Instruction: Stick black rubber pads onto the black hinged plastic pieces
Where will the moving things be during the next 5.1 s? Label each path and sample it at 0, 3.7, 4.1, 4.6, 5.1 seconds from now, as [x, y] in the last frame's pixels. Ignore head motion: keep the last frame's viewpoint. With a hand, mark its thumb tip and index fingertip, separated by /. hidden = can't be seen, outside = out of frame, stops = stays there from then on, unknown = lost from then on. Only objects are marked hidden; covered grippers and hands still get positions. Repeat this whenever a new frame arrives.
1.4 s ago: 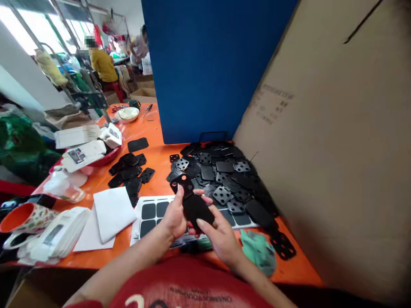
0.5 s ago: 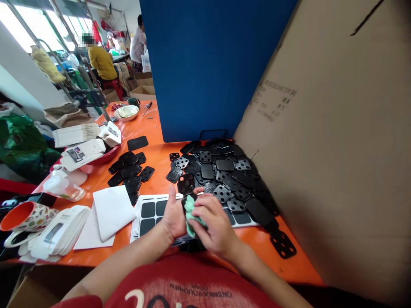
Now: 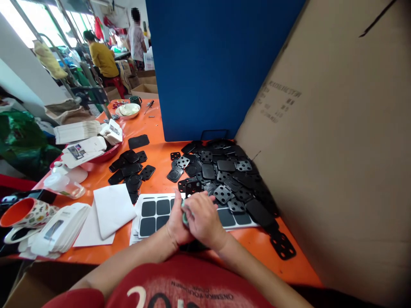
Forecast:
green wiping cloth: [185, 213] [243, 243] [260, 258] stops
black hinged plastic piece: [189, 193] [173, 183] stops
black hinged plastic piece: [148, 172] [163, 171] [209, 218] [197, 216] [200, 223]
left hand: [179, 189]/[206, 193] [162, 178]/[158, 163] [201, 226]/[209, 203] [189, 204]/[189, 181] [202, 236]/[204, 211]
right hand: [190, 211]/[187, 216] [253, 245]/[252, 233] [219, 209]/[213, 210] [203, 220]/[206, 216] [198, 224]/[202, 223]

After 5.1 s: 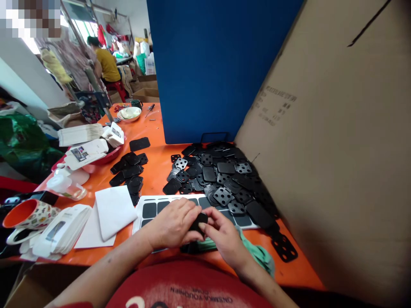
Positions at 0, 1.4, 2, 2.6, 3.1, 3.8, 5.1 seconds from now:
green wiping cloth: [258, 256] [258, 256] [243, 254] [192, 202] [185, 208] [187, 203] [176, 221]
black hinged plastic piece: [200, 222] [187, 205] [179, 199] [184, 206] [183, 200] [186, 196] [182, 198]
left hand: [202, 236]/[204, 211] [172, 182]/[189, 190] [163, 180]/[189, 184] [175, 190]/[197, 191] [177, 189]/[199, 192] [179, 191]/[201, 197] [176, 188]/[195, 190]
right hand: [198, 224]/[201, 223] [191, 223]/[196, 218] [250, 262]/[239, 246] [190, 210]/[187, 208] [188, 211]/[187, 211] [188, 213]/[184, 210] [185, 216]/[185, 217]

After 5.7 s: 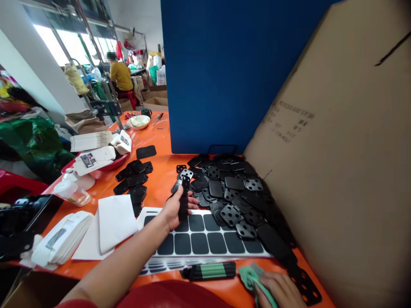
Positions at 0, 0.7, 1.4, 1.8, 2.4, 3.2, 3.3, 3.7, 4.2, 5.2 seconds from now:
green and black utility knife: [209, 271] [209, 271] [209, 271] [209, 271] [209, 271] [209, 271] [194, 281] [207, 274] [207, 272] [211, 258]
black hinged plastic piece: [184, 198] [195, 172] hidden hidden hidden hidden hidden hidden hidden hidden
black hinged plastic piece: hidden hidden [155, 171] [187, 211] [198, 243] [193, 244] [177, 236] [166, 230] [183, 244] [185, 243]
left hand: [182, 184]/[193, 193] [200, 177]/[190, 163] [158, 167]/[158, 167] [182, 195]/[201, 202] [196, 216]/[206, 231] [192, 253]/[191, 228] [185, 245]/[186, 218] [174, 236]/[175, 222] [181, 257]/[184, 241] [187, 259]/[185, 238]

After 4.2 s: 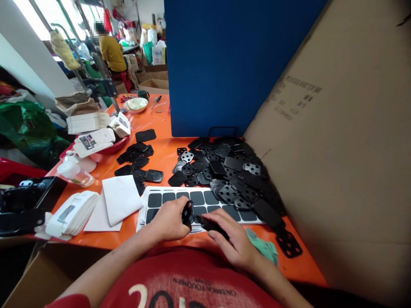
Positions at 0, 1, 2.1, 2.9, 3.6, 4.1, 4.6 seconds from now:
green wiping cloth: [263, 246] [263, 246] [262, 240] [205, 202] hidden hidden [248, 232]
black hinged plastic piece: [187, 214] [188, 214] [184, 216] [200, 206] [202, 199] hidden hidden
black hinged plastic piece: [153, 176] [153, 176] [153, 176] [153, 176] [153, 176] [160, 174] [175, 176]
left hand: [185, 225]/[187, 212] [191, 226]/[188, 210] [188, 204]/[192, 204] [188, 188]/[219, 201] [210, 182]/[205, 185] [169, 180]/[175, 169] [174, 175]/[184, 170]
right hand: [212, 230]/[202, 218] [210, 224]/[203, 214] [259, 234]/[256, 227] [207, 208]/[202, 204] unknown

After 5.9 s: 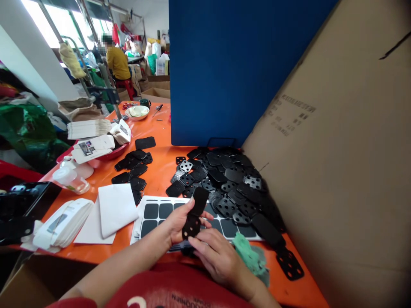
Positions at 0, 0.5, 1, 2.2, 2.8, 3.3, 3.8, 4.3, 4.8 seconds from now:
green wiping cloth: [252, 258] [259, 260] [202, 193] [233, 208] [254, 211] [245, 216] [210, 218] [214, 221] [202, 226]
black hinged plastic piece: [195, 213] [192, 211] [200, 227] [216, 225] hidden hidden hidden hidden hidden
black hinged plastic piece: [138, 184] [138, 184] [138, 184] [138, 184] [138, 184] [147, 177] [200, 215] [188, 213] [192, 226]
left hand: [192, 197]/[210, 208] [185, 193]/[207, 203] [192, 198]/[210, 206] [216, 224]/[211, 219] [136, 191]/[141, 180] [145, 180]/[150, 174] [201, 212]/[206, 218] [178, 192]/[202, 218] [188, 200]/[204, 230]
right hand: [202, 249]/[190, 240] [257, 261]/[252, 245] [199, 206]/[197, 196] [226, 202]/[230, 198] [247, 202]/[252, 198] [236, 209]/[244, 201] [198, 222]/[205, 199] [207, 215]/[208, 200] [198, 232]/[190, 212]

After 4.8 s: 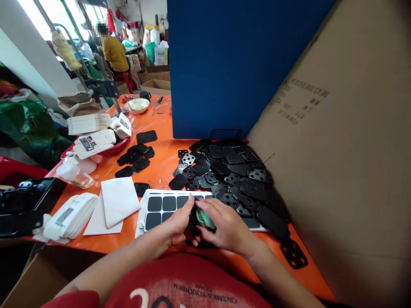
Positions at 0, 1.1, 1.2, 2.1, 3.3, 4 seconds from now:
green wiping cloth: [205, 217] [188, 221] [190, 210] [192, 219] [206, 207] [223, 222]
black hinged plastic piece: [195, 218] [191, 193] [195, 195] [195, 200] [203, 204] [197, 204]
left hand: [191, 193]/[207, 221] [183, 186]/[207, 192] [186, 189]/[203, 196] [189, 195]/[206, 202] [195, 197]/[213, 201] [190, 194]/[208, 197]
right hand: [201, 224]/[193, 204] [194, 221]/[185, 205] [197, 213]/[188, 202] [196, 213]/[190, 212] [206, 205]/[201, 204] [221, 213]/[219, 207]

